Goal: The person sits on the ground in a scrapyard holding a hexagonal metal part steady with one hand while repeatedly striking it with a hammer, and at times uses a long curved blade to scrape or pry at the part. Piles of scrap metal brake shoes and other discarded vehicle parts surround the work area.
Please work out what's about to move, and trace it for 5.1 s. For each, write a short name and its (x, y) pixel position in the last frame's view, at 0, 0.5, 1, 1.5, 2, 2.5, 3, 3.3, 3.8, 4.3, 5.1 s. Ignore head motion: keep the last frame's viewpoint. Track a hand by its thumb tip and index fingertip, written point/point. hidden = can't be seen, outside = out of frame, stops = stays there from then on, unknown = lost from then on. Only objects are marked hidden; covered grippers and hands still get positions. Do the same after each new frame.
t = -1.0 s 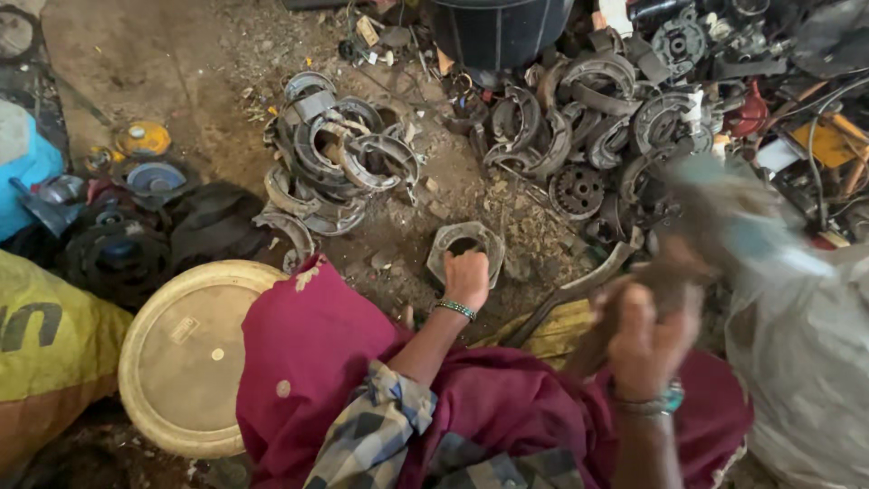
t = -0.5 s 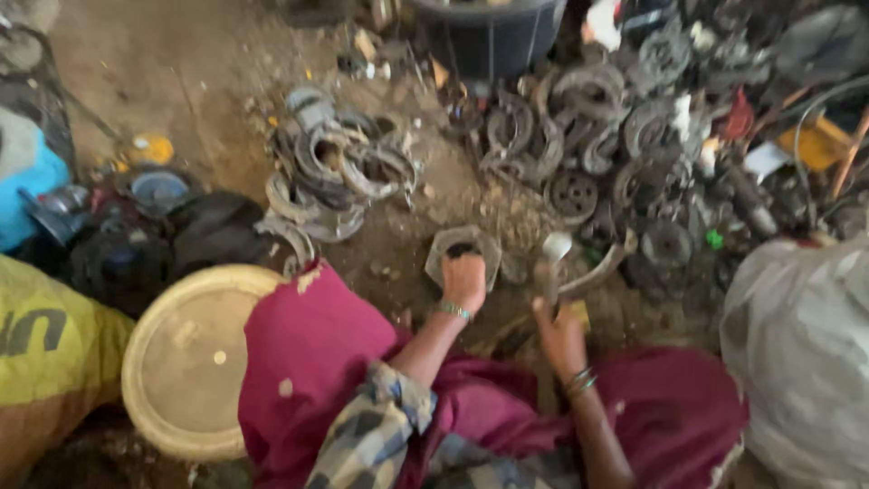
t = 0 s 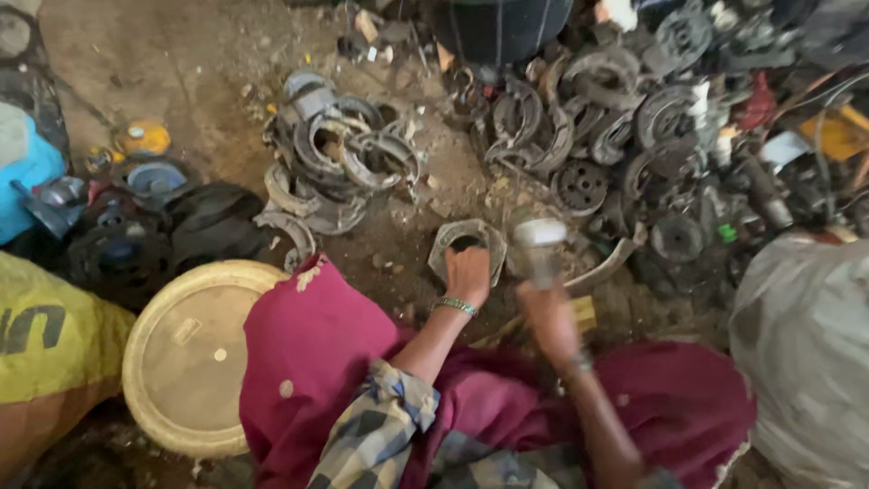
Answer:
wooden-handled hammer: (540, 261) (674, 246) (560, 271) (530, 282) (735, 259) (579, 264) (529, 278) (608, 263) (521, 272) (659, 259) (591, 254)
left hand: (482, 263)/(483, 270) (485, 261)/(484, 265) (486, 253)/(485, 258) (489, 251)/(489, 254) (480, 261)/(482, 264) (484, 259)/(483, 260) (481, 253)/(480, 254) (484, 254)/(485, 254) (487, 243)/(487, 247) (485, 257)/(486, 256) (485, 260)/(484, 257)
right hand: (527, 285)/(539, 282) (626, 285)/(631, 267) (550, 287)/(562, 286) (521, 293)/(540, 292) (651, 289)/(655, 280) (565, 286)/(577, 285) (520, 292)/(541, 288) (592, 285)/(597, 283) (516, 289)/(534, 283) (596, 282)/(608, 266) (556, 286)/(573, 277)

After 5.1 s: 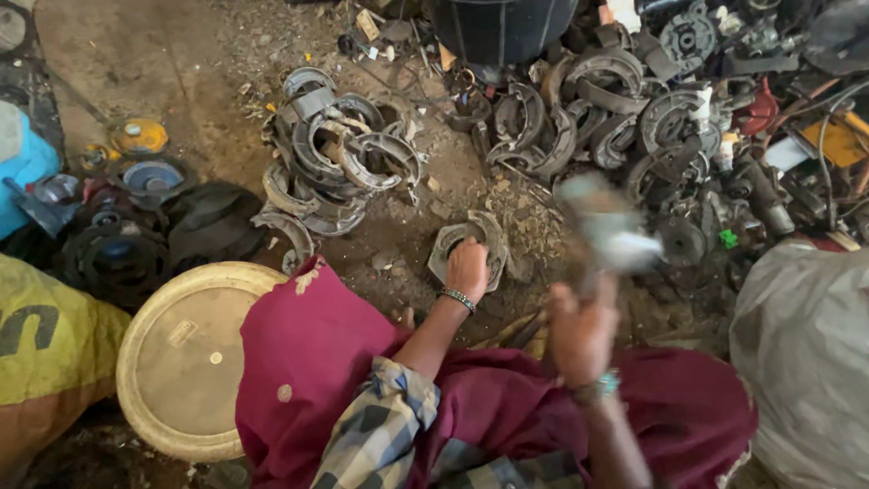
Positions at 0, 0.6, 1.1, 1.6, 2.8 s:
wooden-handled hammer: (592, 258) (614, 271) (668, 289) (647, 282) (647, 282)
long curved blade: (536, 319) (536, 319) (536, 319) (619, 307) (658, 342)
curved metal brake shoe: (494, 238) (484, 240) (472, 239) (470, 229) (467, 240)
left hand: (485, 262)/(483, 258) (474, 248)/(472, 254) (486, 264)/(462, 235) (478, 236)/(466, 217) (473, 241)/(468, 224)
right hand: (556, 290)/(573, 281) (594, 273)/(600, 269) (627, 280)/(674, 288) (548, 282)/(565, 284) (555, 287)/(548, 295)

